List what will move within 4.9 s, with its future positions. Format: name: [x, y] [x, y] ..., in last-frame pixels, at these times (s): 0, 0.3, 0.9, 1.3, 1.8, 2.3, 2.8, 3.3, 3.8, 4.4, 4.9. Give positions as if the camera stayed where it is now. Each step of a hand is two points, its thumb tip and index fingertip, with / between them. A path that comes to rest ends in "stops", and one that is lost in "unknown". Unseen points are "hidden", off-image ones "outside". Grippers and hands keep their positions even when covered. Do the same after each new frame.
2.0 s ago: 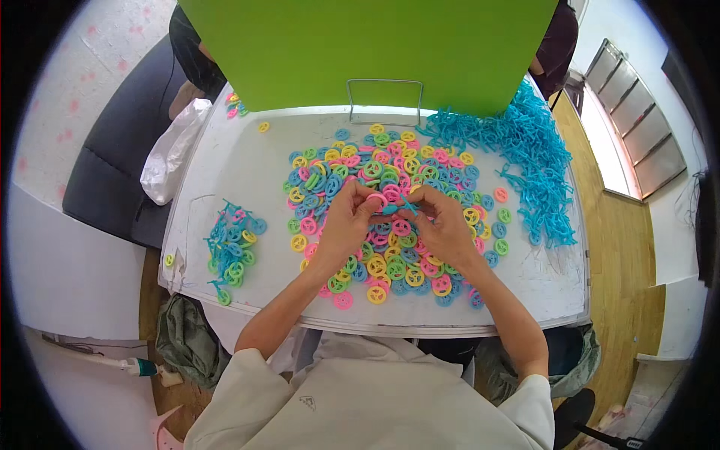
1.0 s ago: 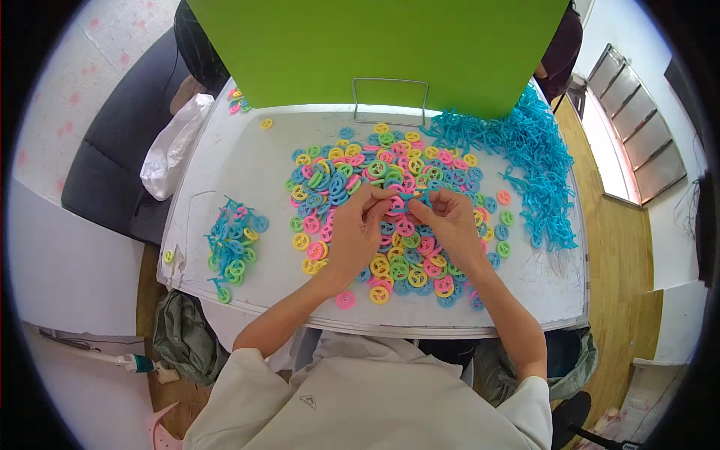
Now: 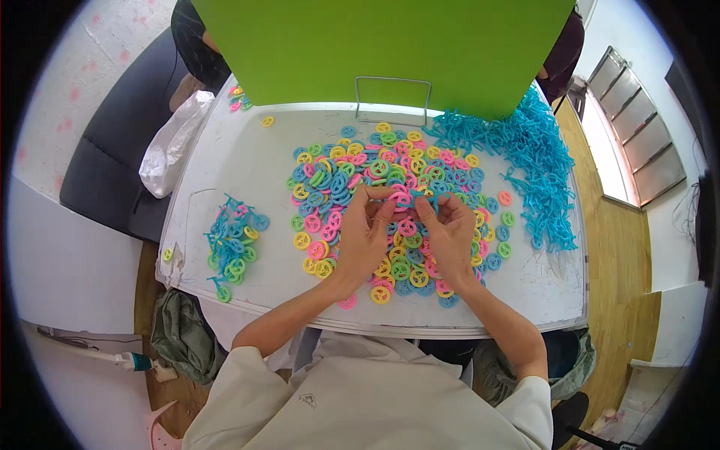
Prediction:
teal toy bicycle frame: [420, 197] [420, 191] [454, 174] [438, 184] [419, 196] [415, 203] [416, 200] [416, 200] [412, 203] [322, 190] hidden
pink toy wheel: hidden hidden hidden [396, 196] [394, 199] [390, 207] [393, 196] [400, 197] [397, 199] [310, 181] hidden
left hand: [394, 201]/[395, 195] [394, 202]/[394, 195] [413, 226]/[408, 208] [397, 198]/[397, 189] [396, 198]/[393, 195] [393, 204]/[391, 204] [393, 193]/[390, 188] [391, 197]/[398, 185] [390, 200]/[394, 186] [300, 170]/[314, 167] [223, 207]/[217, 190]
right hand: [423, 197]/[427, 210] [416, 199]/[421, 193] [447, 178]/[442, 159] [433, 184]/[427, 174] [411, 206]/[413, 200] [407, 209]/[410, 203] [413, 199]/[410, 190] [413, 207]/[414, 198] [409, 207]/[410, 203] [441, 186]/[436, 167] [517, 173]/[522, 170]

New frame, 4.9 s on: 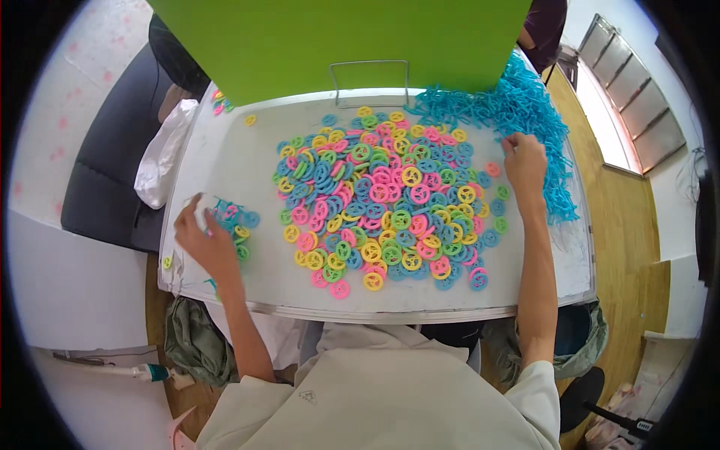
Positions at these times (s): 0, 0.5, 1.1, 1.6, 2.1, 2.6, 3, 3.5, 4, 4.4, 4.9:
teal toy bicycle frame: [503, 141] [434, 153] [404, 175] [406, 181] [404, 184] [405, 174] [403, 174] [410, 172] [428, 150] [417, 155] [402, 181]
pink toy wheel: hidden [333, 201] [381, 184] [373, 182] [372, 182] [381, 177] [383, 179] [383, 181] [411, 174] hidden hidden
left hand: [209, 211]/[201, 196] [328, 207]/[317, 197] [379, 177]/[385, 178] [373, 178]/[375, 178] [374, 179]/[372, 179] [373, 177]/[379, 165] [374, 179]/[383, 167] [380, 182]/[381, 171] [379, 176]/[374, 164] [383, 189]/[374, 174] [376, 179]/[373, 179]
right hand: [507, 144]/[511, 141] [446, 143]/[434, 133] [413, 171]/[403, 158] [407, 192]/[398, 179] [402, 194]/[398, 186] [396, 183]/[393, 179] [403, 176]/[397, 179] [402, 180]/[402, 174] [434, 156]/[431, 135] [420, 165]/[421, 144] [404, 191]/[396, 179]

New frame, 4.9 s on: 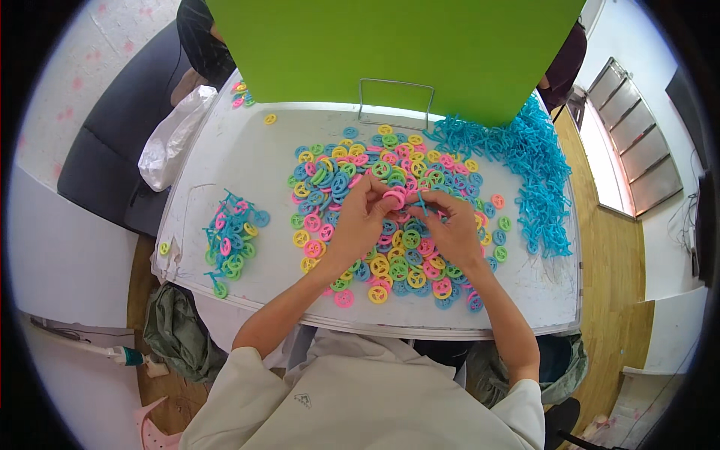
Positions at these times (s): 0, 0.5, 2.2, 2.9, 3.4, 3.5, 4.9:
orange toy wheel: [497, 201] [497, 201] [497, 201] [501, 189] hidden hidden [165, 257]
left hand: [395, 197]/[392, 196] [398, 200]/[393, 199] [208, 201]/[217, 192] [217, 231]/[205, 218] [334, 280]/[335, 259] [319, 283]/[318, 263] [317, 195]/[321, 186]
right hand: [419, 212]/[413, 200] [412, 211]/[413, 199] [521, 202]/[528, 193] [500, 194]/[506, 186] [346, 270]/[341, 257] [337, 275]/[331, 263] [494, 158]/[497, 146]

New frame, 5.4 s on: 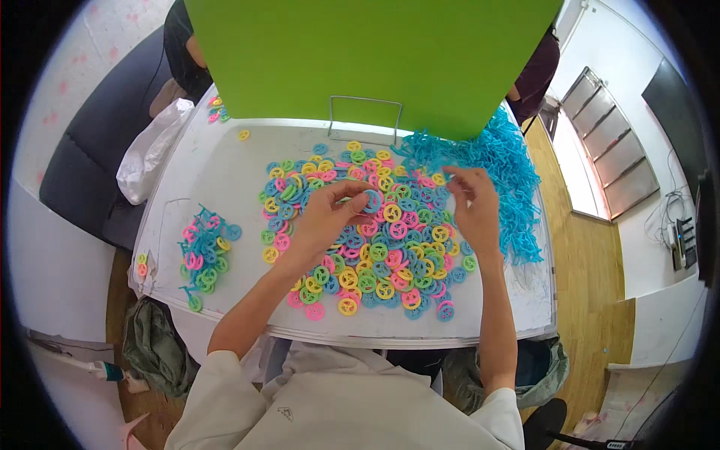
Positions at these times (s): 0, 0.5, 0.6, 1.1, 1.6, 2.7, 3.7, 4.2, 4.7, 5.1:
teal toy bicycle frame: [451, 183] [391, 203] [392, 208] [401, 211] [401, 213] [392, 213] [384, 223] [401, 207] [399, 211] [396, 220]
blue toy wheel: [370, 201] [369, 203] [371, 209] [373, 209] [375, 216] [375, 212] [367, 208] [392, 221] hidden hidden
left hand: [368, 194]/[374, 186] [363, 194]/[368, 194] [369, 200]/[372, 198] [372, 206]/[371, 204] [375, 213]/[374, 210] [370, 209]/[371, 202] [363, 199]/[369, 194] [359, 221]/[354, 211] [347, 205]/[353, 193] [362, 214]/[362, 207]
right hand: [455, 185]/[449, 172] [398, 222]/[398, 202] [395, 221]/[399, 199] [393, 218]/[394, 210] [392, 217]/[396, 214] [387, 218]/[391, 202] [394, 221]/[389, 202] [400, 216]/[399, 196] [396, 219]/[398, 208] [395, 227]/[393, 215]

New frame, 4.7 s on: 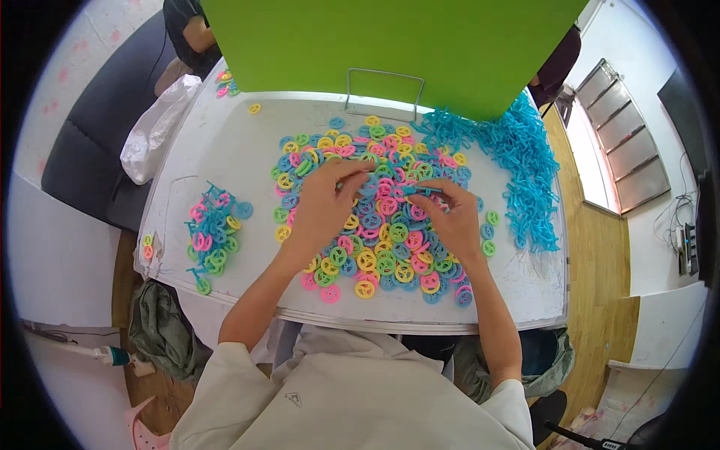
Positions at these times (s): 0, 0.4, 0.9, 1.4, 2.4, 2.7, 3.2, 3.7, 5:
teal toy bicycle frame: [417, 190] [414, 200] [410, 201] [415, 195] [213, 202] hidden hidden hidden hidden
blue toy wheel: [367, 188] [377, 197] [383, 200] [395, 197] hidden hidden hidden hidden hidden
teal toy bicycle frame: hidden hidden hidden hidden [509, 192] [507, 182] [468, 178] [412, 196] [412, 196]
left hand: [364, 183]/[370, 171] [380, 192]/[379, 186] [376, 196]/[381, 190] [381, 194]/[393, 185] [201, 194]/[198, 186] [246, 195]/[242, 176] [378, 191]/[379, 179] [387, 189]/[386, 187] [387, 196]/[394, 177]
right hand: [415, 199]/[417, 188] [414, 207]/[412, 195] [409, 212]/[409, 202] [412, 198]/[404, 195] [502, 200]/[514, 188] [507, 186]/[514, 178] [455, 183]/[455, 171] [406, 207]/[408, 188] [407, 205]/[412, 189]

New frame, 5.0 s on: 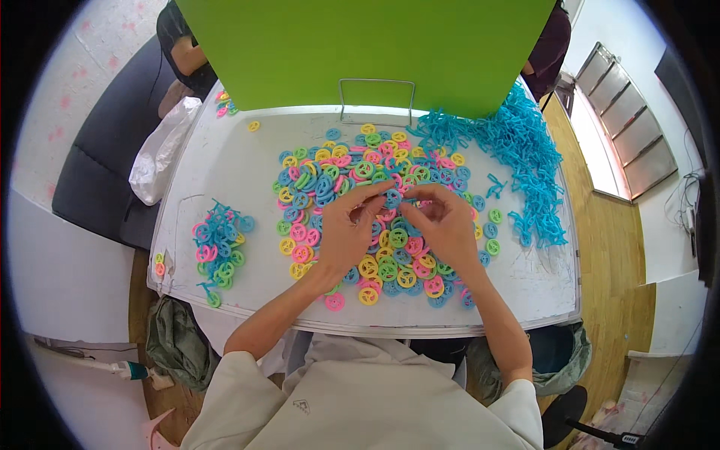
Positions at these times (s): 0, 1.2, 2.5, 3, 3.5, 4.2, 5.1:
blue toy wheel: [391, 198] [390, 204] [384, 210] [384, 207] [388, 201] [387, 203] [402, 198]
left hand: [384, 202]/[390, 182] [385, 213]/[393, 197] [382, 205]/[391, 196] [379, 201]/[383, 191] [381, 198]/[389, 185] [381, 203]/[388, 192] [381, 224]/[376, 209]
right hand: [406, 210]/[410, 193] [411, 202]/[407, 197] [402, 214]/[404, 202] [403, 217]/[404, 205] [403, 208]/[406, 203] [399, 209]/[407, 202] [418, 202]/[416, 187]

